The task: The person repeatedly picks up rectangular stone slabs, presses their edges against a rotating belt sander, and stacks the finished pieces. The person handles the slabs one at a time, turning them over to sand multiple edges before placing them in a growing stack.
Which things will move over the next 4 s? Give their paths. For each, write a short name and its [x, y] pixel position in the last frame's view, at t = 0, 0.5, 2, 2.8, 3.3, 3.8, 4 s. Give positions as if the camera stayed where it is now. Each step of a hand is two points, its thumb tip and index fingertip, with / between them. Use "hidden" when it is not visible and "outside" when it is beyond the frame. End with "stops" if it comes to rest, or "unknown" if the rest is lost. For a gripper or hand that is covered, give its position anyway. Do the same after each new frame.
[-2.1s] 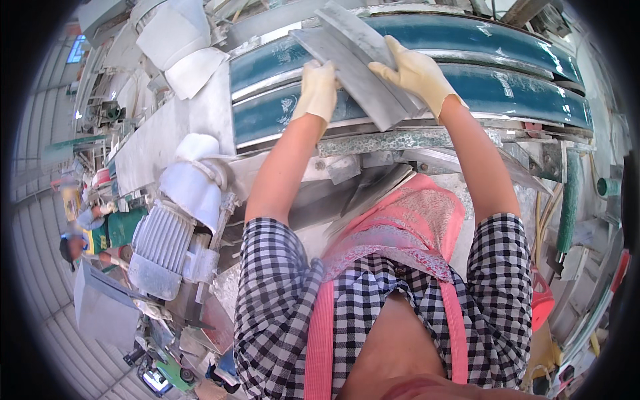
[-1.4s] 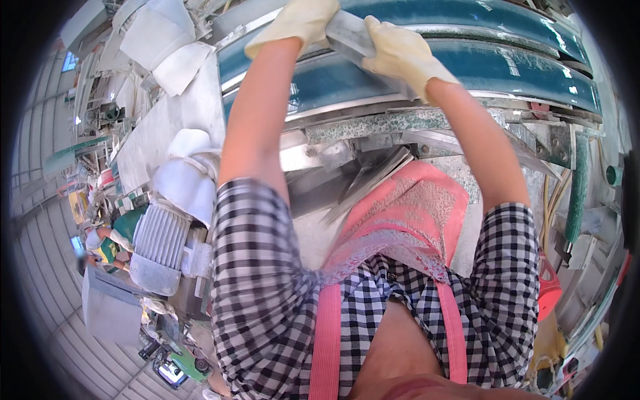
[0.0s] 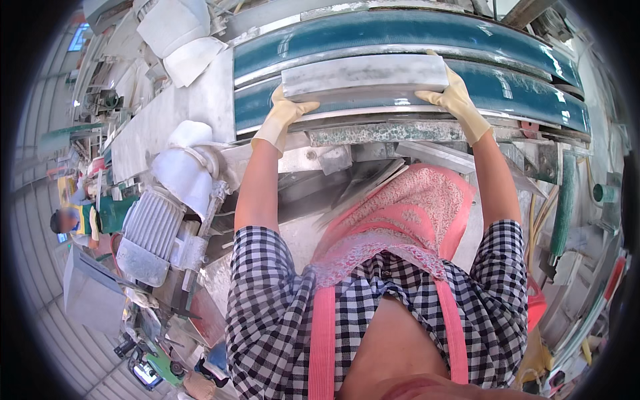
bundle of grey-white marble slabs: [364, 80] [373, 78] [511, 322] [525, 330] [513, 374] [499, 381] [499, 385]
left hand: [317, 101]/[307, 79] [322, 104]/[306, 78] [533, 294]/[531, 287] [544, 323]/[534, 325] [530, 352]/[527, 357] [516, 363]/[521, 368] [518, 365]/[518, 364]
right hand: [416, 93]/[427, 54] [426, 94]/[428, 68] [481, 348]/[478, 341] [501, 342]/[486, 336] [498, 386]/[488, 389] [476, 392]/[470, 396] outside

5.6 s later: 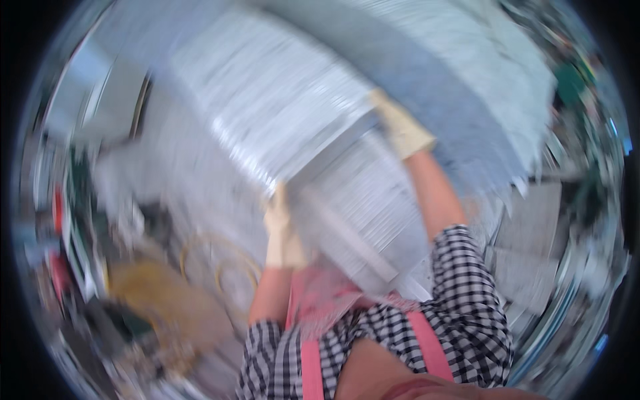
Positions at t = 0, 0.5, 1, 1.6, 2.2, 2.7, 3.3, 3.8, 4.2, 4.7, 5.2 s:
left hand: [283, 186]/[272, 170] [288, 159]/[269, 160] [296, 167]/[270, 155] [430, 233]/[438, 219] [400, 218]/[418, 206] [401, 229]/[418, 213] [400, 230]/[418, 207] [404, 226]/[416, 201] [381, 227]/[379, 204] [385, 231]/[383, 207] [376, 234]/[377, 214]
right hand: [377, 97]/[377, 96] [431, 150]/[419, 135] [435, 317]/[431, 316] [365, 367]/[373, 366] [374, 373]/[374, 369] [366, 384]/[365, 381] [389, 386]/[386, 382] [394, 369]/[389, 366] [396, 363]/[392, 362] [411, 341]/[406, 343] [425, 341]/[418, 344]

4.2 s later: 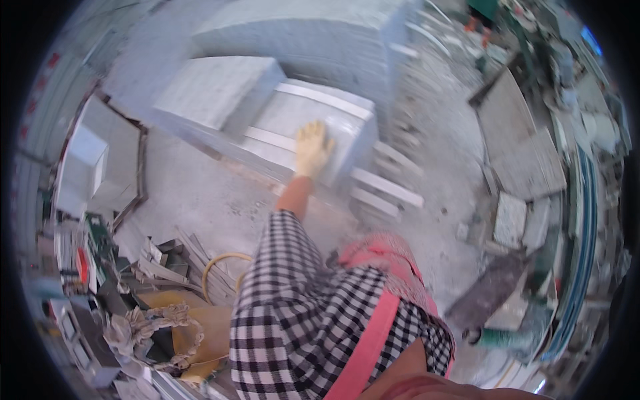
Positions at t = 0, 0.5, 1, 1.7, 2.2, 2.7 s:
left hand: [332, 142]/[321, 125] [334, 142]/[323, 124] [325, 144]/[319, 130] [449, 129]/[444, 134] [467, 52]/[470, 61] [458, 25]/[455, 23]
right hand: [438, 302]/[435, 304] [441, 269]/[438, 274] [457, 264]/[452, 271] [496, 201]/[490, 208] [498, 118]/[500, 124] [466, 74]/[466, 76]

